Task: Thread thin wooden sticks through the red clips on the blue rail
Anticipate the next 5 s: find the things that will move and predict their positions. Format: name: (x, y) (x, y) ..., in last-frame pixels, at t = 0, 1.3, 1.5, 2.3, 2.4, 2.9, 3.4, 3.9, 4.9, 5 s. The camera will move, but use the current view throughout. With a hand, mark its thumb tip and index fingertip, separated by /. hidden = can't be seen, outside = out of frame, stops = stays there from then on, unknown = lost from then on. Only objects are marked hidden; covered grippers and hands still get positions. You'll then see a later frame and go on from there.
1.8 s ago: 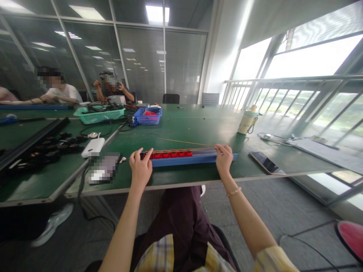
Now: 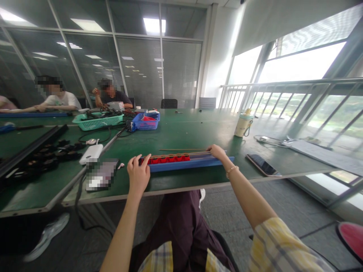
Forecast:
thin wooden stick: (181, 154) (181, 154) (180, 154) (181, 153) (180, 153) (182, 150) (187, 144) (185, 148) stops
right hand: (211, 152)/(207, 152) (209, 147)/(206, 146) (207, 149)/(205, 148) (206, 149)/(207, 153) (207, 148)/(207, 152) (211, 142)/(211, 148) (213, 141)/(213, 147) (210, 144)/(209, 149) (208, 151)/(207, 153) (209, 151)/(207, 153)

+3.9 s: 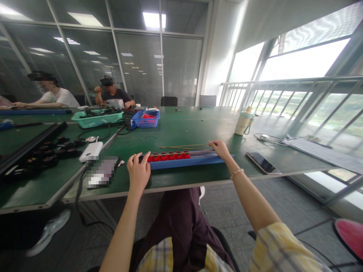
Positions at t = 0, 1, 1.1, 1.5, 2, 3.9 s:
thin wooden stick: (180, 153) (180, 152) (180, 152) (181, 152) (181, 152) (191, 149)

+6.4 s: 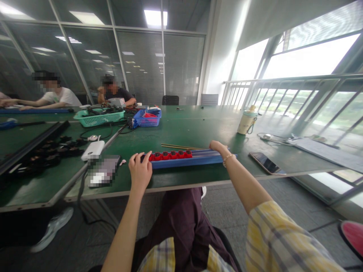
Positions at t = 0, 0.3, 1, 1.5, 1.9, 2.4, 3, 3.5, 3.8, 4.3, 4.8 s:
thin wooden stick: hidden hidden hidden (190, 141) (194, 138) (182, 148) (177, 149) (179, 149) (179, 149) (185, 140) (180, 147)
thin wooden stick: hidden hidden hidden (190, 142) (194, 139) (182, 149) (177, 151) (179, 151) (179, 151) (184, 144) (179, 151)
thin wooden stick: hidden hidden hidden (190, 142) (194, 140) (182, 150) (177, 153) stops
left hand: (148, 161)/(151, 152) (148, 161)/(151, 153) (148, 161)/(151, 153) (148, 162)/(151, 153) (148, 162)/(151, 152) (147, 161)/(144, 150) (148, 161)/(145, 151) (148, 161)/(149, 152) (148, 162)/(151, 155) (148, 162)/(151, 155) (148, 161)/(146, 151)

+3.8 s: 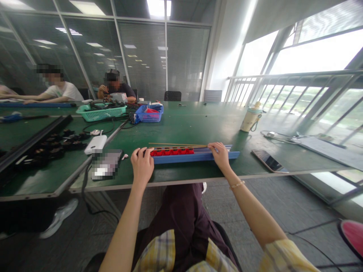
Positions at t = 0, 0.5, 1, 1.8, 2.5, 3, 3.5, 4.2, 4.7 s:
thin wooden stick: (180, 144) (187, 135) (181, 142) (181, 143) (186, 141) (183, 143) (181, 146) stops
thin wooden stick: (180, 147) (186, 139) (181, 147) stops

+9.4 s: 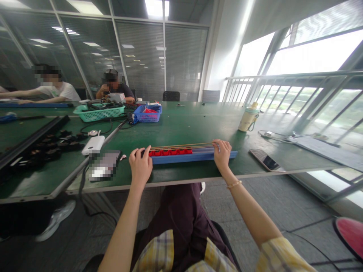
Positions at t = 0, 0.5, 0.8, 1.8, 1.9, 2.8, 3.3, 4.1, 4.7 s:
thin wooden stick: (183, 144) (184, 143) (186, 138) (187, 141) (186, 141) stops

